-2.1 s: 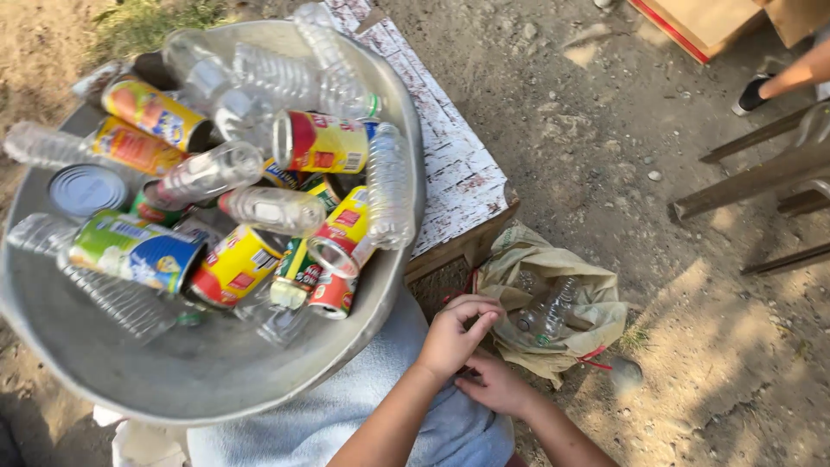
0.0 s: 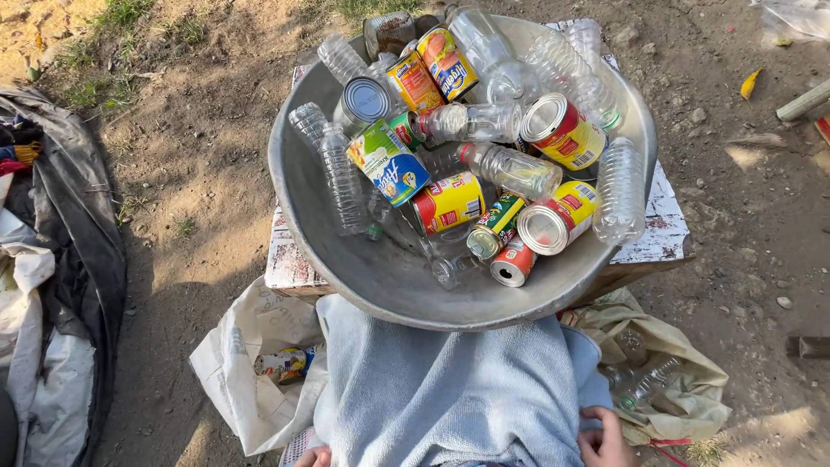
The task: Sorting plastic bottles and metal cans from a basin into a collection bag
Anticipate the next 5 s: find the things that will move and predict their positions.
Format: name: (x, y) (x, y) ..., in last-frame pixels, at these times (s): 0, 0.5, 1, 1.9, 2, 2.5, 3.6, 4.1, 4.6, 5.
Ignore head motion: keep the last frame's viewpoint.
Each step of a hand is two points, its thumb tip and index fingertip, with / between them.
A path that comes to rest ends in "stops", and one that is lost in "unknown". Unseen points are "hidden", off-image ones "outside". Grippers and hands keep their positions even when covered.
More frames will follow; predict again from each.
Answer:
green and blue cream can: (389, 163) (389, 163) (389, 163) (389, 163) (389, 163) (380, 155) (374, 151) (337, 149) (273, 174) (238, 210)

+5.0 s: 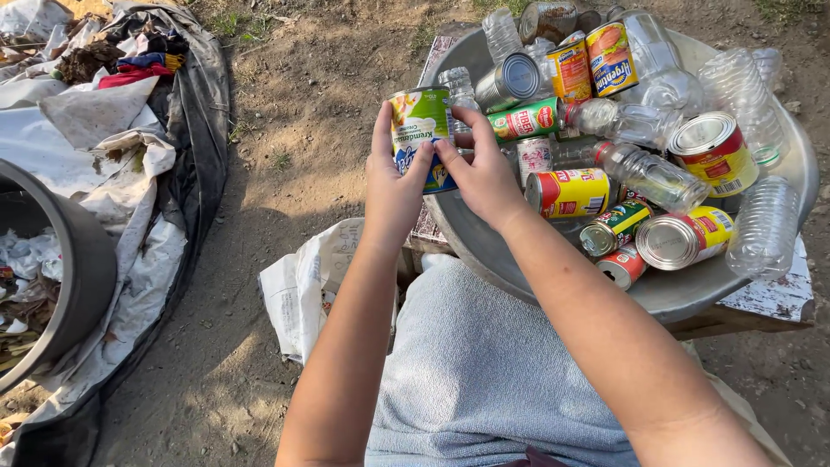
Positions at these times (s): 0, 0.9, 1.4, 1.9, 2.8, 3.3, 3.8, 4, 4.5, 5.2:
green and blue cream can: (423, 137) (342, 202) (337, 225) (339, 246) (352, 278) (355, 285) hidden hidden hidden (382, 303)
left hand: (433, 140)/(387, 96) (341, 205)/(304, 179) (341, 225)/(304, 205) (340, 242)/(310, 231) (351, 277)/(334, 275) (347, 288)/(336, 291) (346, 295)/(344, 291) (331, 278)/(332, 269) (401, 208)/(408, 190) (568, 183)/(554, 164)
right hand: (437, 142)/(451, 109) (354, 202)/(365, 174) (347, 224)/(358, 201) (347, 244)/(359, 228) (356, 280)/(368, 269) (353, 296)/(364, 282) (352, 304)/(357, 297) (339, 290)/(338, 283) (435, 222)/(424, 204) (594, 189)/(599, 176)

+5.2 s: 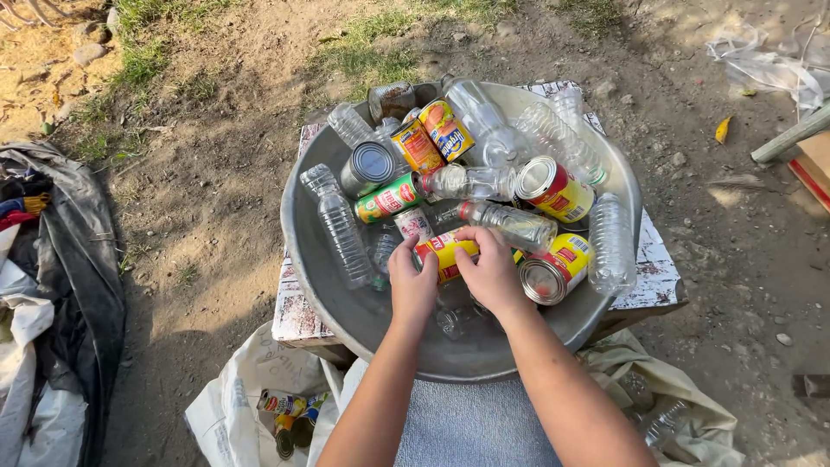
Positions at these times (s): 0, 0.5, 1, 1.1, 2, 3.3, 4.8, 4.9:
red and yellow Alaska milk can: (447, 254) (446, 249) (437, 253) (435, 254) (433, 254) (403, 248) (298, 275) (291, 280)
left hand: (433, 252)/(419, 235) (433, 243)/(407, 239) (416, 245)/(396, 243) (415, 246)/(396, 245) (420, 249)/(395, 251) (389, 264)/(362, 247) (291, 309)/(255, 276) (285, 316)/(249, 283)
right hand: (456, 251)/(457, 238) (455, 257)/(461, 233) (450, 256)/(458, 229) (448, 256)/(456, 229) (447, 252)/(462, 237) (427, 251)/(437, 230) (329, 276)/(337, 248) (323, 281)/(329, 253)

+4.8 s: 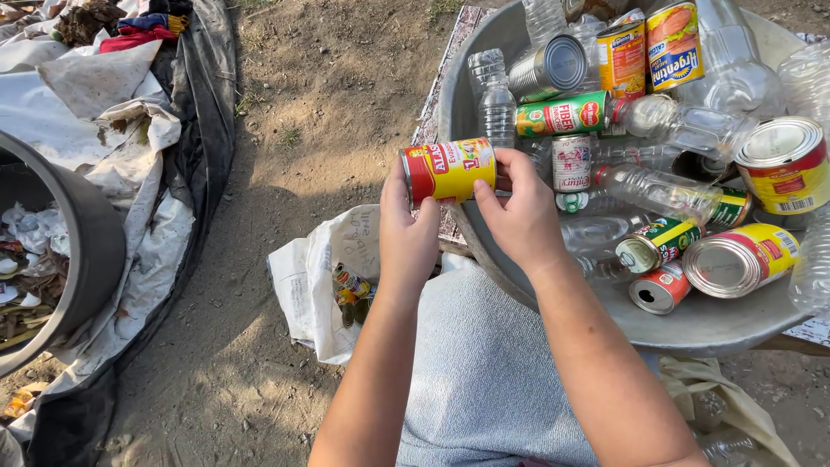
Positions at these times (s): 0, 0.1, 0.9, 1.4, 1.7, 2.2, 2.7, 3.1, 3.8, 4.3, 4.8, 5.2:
red and yellow Alaska milk can: (449, 171) (438, 174) (383, 196) (370, 216) (365, 220) (361, 227) (364, 235) (363, 240) (363, 245) (363, 248) stops
left hand: (432, 205)/(400, 158) (421, 210)/(390, 164) (374, 234)/(338, 194) (362, 251)/(327, 217) (359, 254)/(327, 221) (356, 257)/(325, 230) (356, 261)/(331, 238) (356, 265)/(330, 245) (358, 269)/(333, 251) (358, 272)/(333, 255) (359, 274)/(333, 260) (359, 276)/(335, 262)
right hand: (480, 183)/(497, 155) (470, 186)/(485, 157) (415, 209)/(427, 177) (397, 228)/(408, 197) (391, 231)/(400, 202) (386, 235)/(393, 209) (387, 244)/(392, 223) (385, 245)/(388, 225) (382, 249)/(386, 230) (384, 253)/(386, 233) (383, 258)/(386, 238) (382, 261)/(386, 242)

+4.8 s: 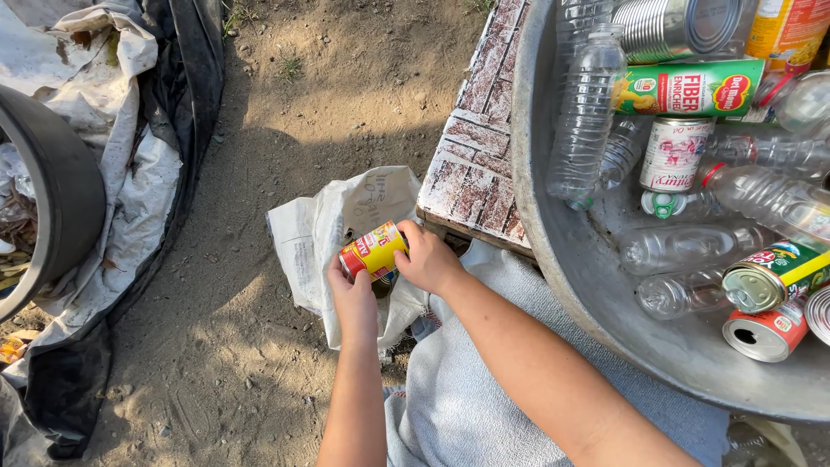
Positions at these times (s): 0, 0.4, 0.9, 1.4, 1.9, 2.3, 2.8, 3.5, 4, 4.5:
red and yellow Alaska milk can: (372, 252) (371, 250) (372, 250) (372, 250) (374, 256) (371, 253) (380, 270) stops
small white and pink tuna can: (676, 154) (676, 154) (676, 154) (676, 154) (676, 154) (676, 154) (676, 154) (676, 154) (676, 154) (658, 155)
left hand: (368, 276)/(337, 255) (368, 277)/(340, 257) (370, 277)/(343, 257) (369, 280)/(341, 260) (368, 281)/(339, 261) (367, 279)/(340, 259) (361, 270)/(336, 250) (414, 206)/(392, 154) (680, 185)/(658, 129) (671, 160)/(622, 139)
right hand: (397, 255)/(400, 229) (396, 259)/(400, 234) (396, 260)/(400, 235) (397, 261)/(400, 236) (396, 265)/(395, 242) (393, 268)/(390, 243) (391, 267)/(385, 243) (528, 332)/(503, 276) (749, 174)/(737, 148) (664, 177)/(680, 141)

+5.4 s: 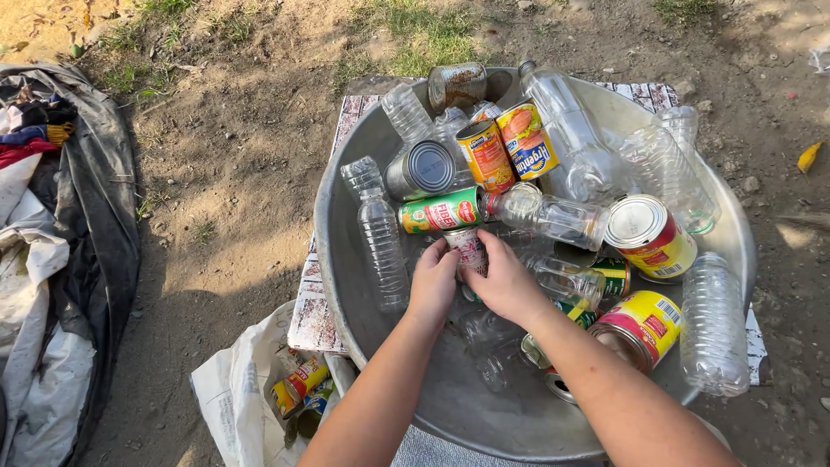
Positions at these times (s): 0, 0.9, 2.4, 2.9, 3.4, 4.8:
left hand: (462, 251)/(447, 238) (463, 259)/(441, 245) (456, 257)/(437, 245) stops

